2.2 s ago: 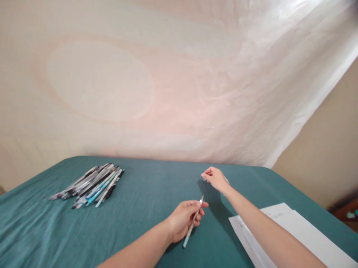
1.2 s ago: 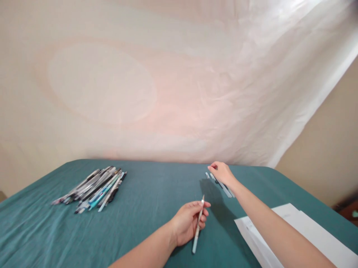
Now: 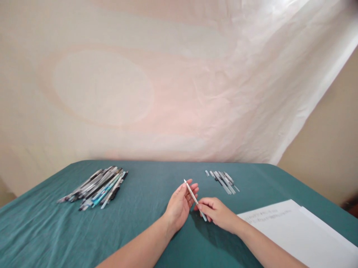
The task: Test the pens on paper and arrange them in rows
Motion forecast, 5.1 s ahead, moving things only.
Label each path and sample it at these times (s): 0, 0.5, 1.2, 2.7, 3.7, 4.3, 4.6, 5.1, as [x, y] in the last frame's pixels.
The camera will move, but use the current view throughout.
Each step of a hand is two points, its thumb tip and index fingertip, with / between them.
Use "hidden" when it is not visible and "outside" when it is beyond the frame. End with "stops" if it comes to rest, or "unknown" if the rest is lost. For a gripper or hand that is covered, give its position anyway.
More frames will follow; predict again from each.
white pen barrel: [195, 200] [195, 201] [197, 201] [198, 202] [199, 204] [199, 205] [199, 205] [199, 208]
right hand: [198, 206]/[200, 215] [197, 208]/[198, 215] [199, 203]/[198, 208] [197, 208]/[202, 209] [197, 210]/[204, 210] [197, 209]/[203, 211] [197, 210]/[203, 210] [197, 215]/[205, 213]

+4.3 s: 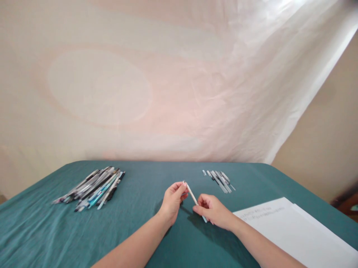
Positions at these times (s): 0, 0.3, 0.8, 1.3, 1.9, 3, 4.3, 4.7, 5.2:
white pen barrel: [196, 203] [196, 204] [196, 206] [211, 215] [211, 179] [211, 180] [211, 183] stops
thin ink refill with white tip: hidden hidden hidden [172, 186] [184, 199] [183, 184] [190, 197] [211, 184] [211, 184]
left hand: [186, 185]/[188, 188] [186, 185]/[188, 188] [181, 182]/[183, 185] [164, 175]/[165, 179] [179, 181]/[180, 185] [184, 183]/[188, 185] [192, 191]/[196, 198] stops
right hand: [194, 207]/[200, 209] [194, 209]/[200, 209] [194, 214]/[201, 212] [213, 220]/[218, 219] [210, 182]/[213, 184] [213, 182]/[213, 184] [193, 191]/[192, 191] [207, 176]/[207, 178] [207, 175]/[206, 175]

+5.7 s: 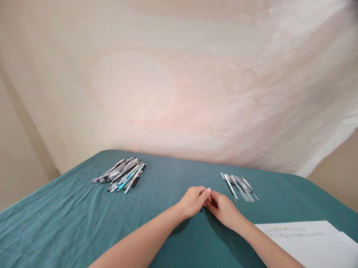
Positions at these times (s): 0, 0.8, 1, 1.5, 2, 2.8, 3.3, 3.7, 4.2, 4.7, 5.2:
left hand: [209, 189]/[211, 202] [146, 168]/[132, 161] [149, 170]/[137, 165] [151, 180]/[147, 168] [156, 173]/[147, 167] [203, 180]/[203, 184] [194, 176]/[197, 172] [192, 175]/[195, 174] [193, 176]/[196, 174] [194, 177]/[196, 176] [195, 179]/[195, 183]
right hand: [208, 203]/[207, 206] [208, 203]/[206, 206] [208, 203]/[207, 206] [208, 203]/[206, 206] [208, 202]/[207, 206] [210, 195]/[207, 206] [208, 196]/[207, 203] [211, 191]/[206, 201] [211, 191]/[207, 200] [209, 195]/[209, 196] [207, 196]/[207, 198]

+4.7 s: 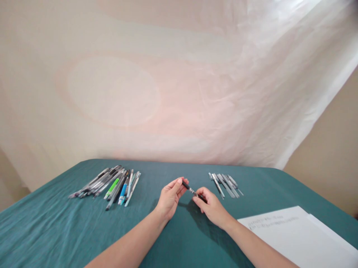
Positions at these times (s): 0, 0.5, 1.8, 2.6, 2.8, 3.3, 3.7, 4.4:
left hand: [181, 181]/[183, 179] [182, 183]/[182, 187] [190, 190]/[192, 188] [187, 186]/[192, 185] [187, 186]/[192, 185] [188, 188]/[193, 187] [186, 186]/[192, 182] [185, 184]/[188, 183]

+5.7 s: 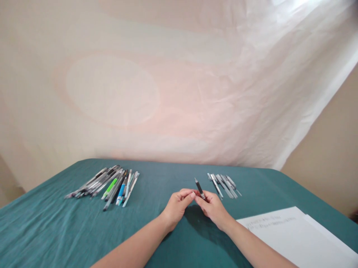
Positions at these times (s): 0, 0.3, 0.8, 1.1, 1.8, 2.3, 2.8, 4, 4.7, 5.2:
black grip pen: [202, 195] [202, 194] [201, 195] [200, 194] [217, 184] [217, 184] [217, 184] [211, 184] [199, 191] [197, 193]
small metal pen tip cone: [194, 192] [193, 193] [192, 193] [187, 190] [205, 178] [206, 177] [206, 176] hidden [202, 177] [202, 177]
left hand: [195, 194]/[200, 193] [188, 188]/[191, 187] [193, 193]/[194, 197] [191, 192]/[192, 196] [204, 180]/[204, 181] [208, 178]/[203, 177] [208, 183]/[205, 174] [209, 171]/[210, 175] [191, 178]/[190, 178] [180, 171]/[180, 171]
right hand: [196, 197]/[193, 198] [196, 197]/[195, 200] [195, 196]/[194, 202] [196, 195]/[194, 201] [219, 183]/[213, 185] [218, 182]/[213, 184] [218, 182]/[212, 184] [213, 183]/[209, 188] [199, 193]/[198, 192] [197, 196]/[196, 195]

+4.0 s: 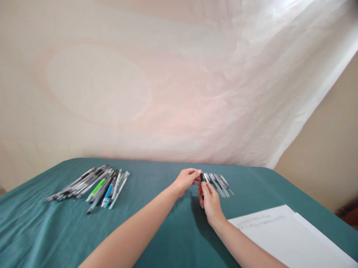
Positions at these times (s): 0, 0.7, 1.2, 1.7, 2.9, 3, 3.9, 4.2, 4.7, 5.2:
black grip pen: [202, 185] [188, 192] [186, 195] [195, 184] [196, 186] [198, 186] [197, 184] [197, 185] [197, 187] [198, 189]
thin black ink refill: hidden hidden [173, 181] [164, 180] [182, 185] [188, 188] stops
left hand: [200, 172]/[202, 175] [181, 179]/[181, 178] [170, 171]/[171, 172] [162, 168]/[162, 169] [179, 179]/[178, 177] [180, 180]/[177, 177] [182, 184]/[179, 179] [182, 184]/[180, 180] [182, 185]/[180, 181] [173, 188]/[171, 183]
right hand: [204, 183]/[199, 189] [189, 195]/[188, 193] [187, 197]/[187, 196] [197, 185]/[196, 186] [196, 189]/[195, 184] [200, 187]/[199, 182] [197, 185]/[199, 183] [193, 185]/[188, 181] [196, 185]/[190, 180] [179, 206]/[172, 203]

